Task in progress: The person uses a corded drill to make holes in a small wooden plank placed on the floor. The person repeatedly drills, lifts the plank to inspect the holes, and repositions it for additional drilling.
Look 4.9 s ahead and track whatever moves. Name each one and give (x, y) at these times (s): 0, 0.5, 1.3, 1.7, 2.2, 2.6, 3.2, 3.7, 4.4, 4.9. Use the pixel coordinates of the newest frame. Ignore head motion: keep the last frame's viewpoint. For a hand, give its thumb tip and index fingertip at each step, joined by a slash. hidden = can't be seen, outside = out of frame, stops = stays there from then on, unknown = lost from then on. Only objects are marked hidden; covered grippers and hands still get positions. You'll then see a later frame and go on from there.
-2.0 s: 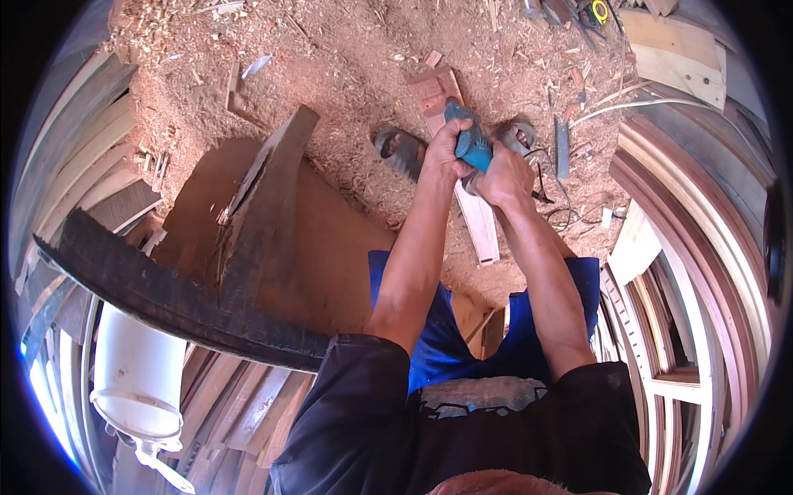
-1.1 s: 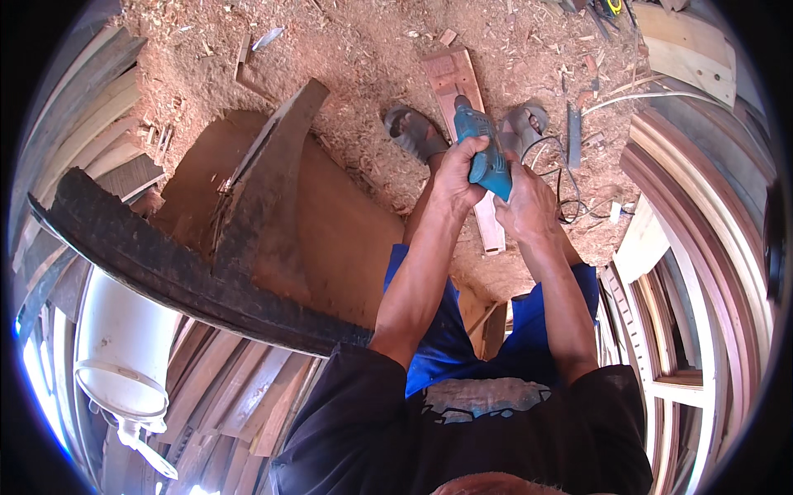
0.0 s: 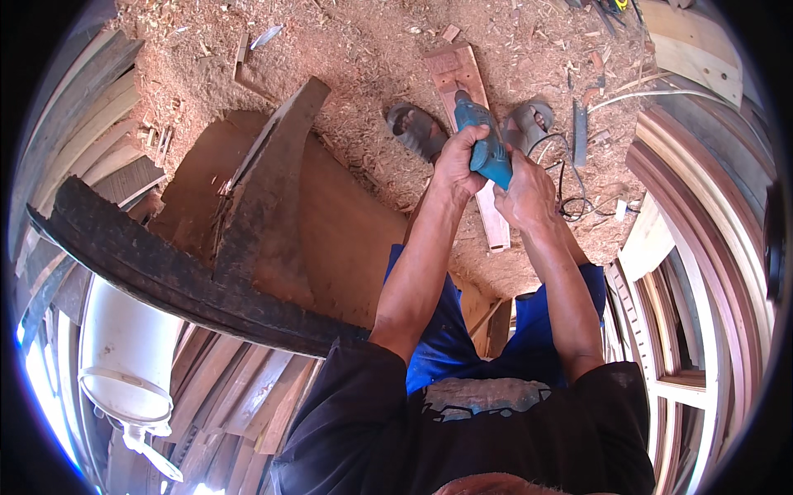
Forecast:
teal corded drill: (481, 139) (482, 137) (483, 131) (477, 127) (482, 125) (478, 123) (479, 125) (476, 124) (474, 118) (474, 117)
left hand: (483, 127)/(490, 123) (482, 127)/(491, 123) (490, 122)/(492, 122) (482, 120)/(489, 117) (484, 114)/(492, 115) (479, 111)/(486, 109) (475, 110)/(484, 107) (474, 108)/(484, 106) (477, 106)/(484, 106) (473, 102)/(480, 100)
right hand: (506, 187)/(513, 152) (502, 189)/(515, 156) (503, 179)/(512, 157) (498, 175)/(512, 154) (502, 171)/(513, 146) (500, 169)/(508, 141) (504, 165)/(509, 139) (502, 165)/(507, 141) (499, 161)/(505, 141) (500, 152)/(505, 138)

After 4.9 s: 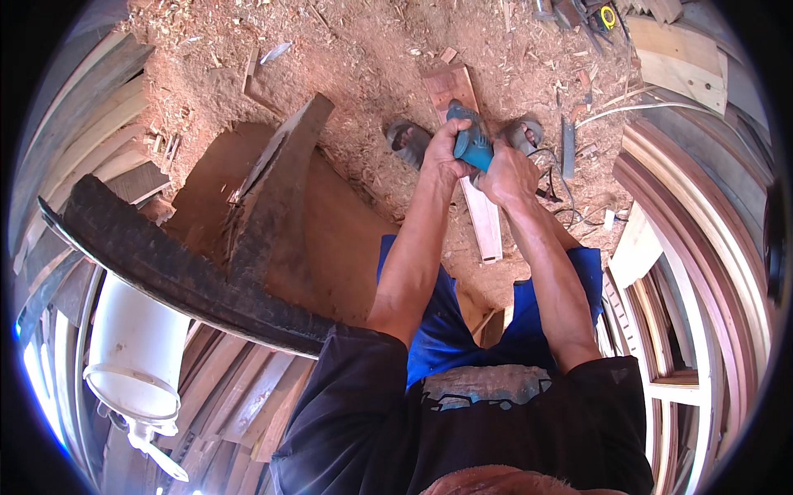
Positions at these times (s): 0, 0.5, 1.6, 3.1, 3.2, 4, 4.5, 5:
teal corded drill: (468, 136) (468, 146) (578, 329) (551, 78) (573, 141) stops
reddish wooden plank: (476, 194) (476, 194) (476, 194) (468, 157) (474, 159) (497, 290) outside outside
left hand: (467, 120)/(474, 118) (472, 127)/(476, 123) (542, 209)/(515, 169) (467, 122)/(439, 100) (476, 129)/(455, 103) (500, 310)/(493, 274) outside outside
right hand: (492, 167)/(497, 154) (485, 182)/(495, 161) (539, 250)/(552, 232) (562, 117)/(570, 104) (547, 129)/(552, 116) (499, 324)/(510, 268) outside outside

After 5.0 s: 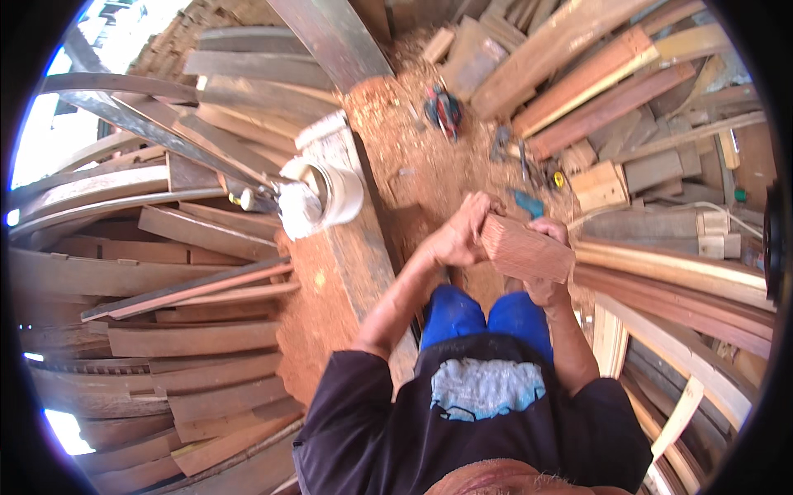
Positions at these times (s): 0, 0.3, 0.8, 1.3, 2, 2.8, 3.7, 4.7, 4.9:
reddish wooden plank: (525, 252) (526, 209) (511, 253) (466, 298) (478, 307) (486, 270) (472, 268) (485, 277) (485, 272)
left hand: (496, 253)/(497, 206) (479, 230)/(479, 234) (469, 244)/(513, 242) (436, 317)/(467, 301) (471, 377)/(453, 354) (478, 316)/(479, 315) (478, 313)/(462, 304) (490, 252)/(462, 239) (492, 252)/(465, 237)
right hand: (518, 267)/(535, 228) (539, 233)/(549, 210) (510, 290)/(532, 250) (495, 344)/(490, 317) (469, 292)/(476, 293) (483, 246)/(485, 247) (504, 300)/(507, 297) (532, 259)/(542, 255) (536, 235)/(545, 238)

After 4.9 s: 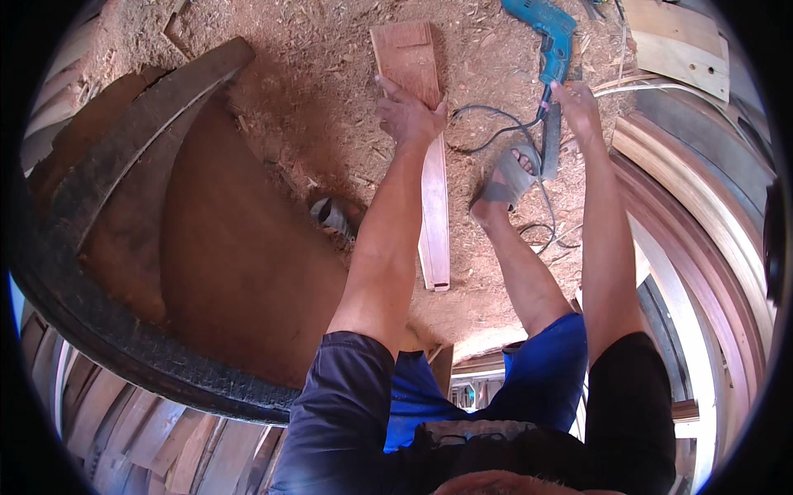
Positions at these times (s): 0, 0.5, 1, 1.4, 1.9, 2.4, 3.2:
teal corded drill: (546, 21) (551, 15) (667, 250) (631, 296) (497, 226) (455, 117) (451, 102)
left hand: (445, 107)/(375, 80) (520, 142)/(509, 113) (606, 160)/(599, 165) (602, 238)/(592, 227) (455, 157)/(497, 156) (421, 107)/(461, 111) (419, 90)/(456, 99)
right hand: (552, 85)/(568, 91) (558, 61)/(557, 70) (639, 295)/(659, 274) (585, 341)/(601, 306) (499, 304)/(526, 225) (464, 206)/(488, 145) (460, 187)/(477, 145)

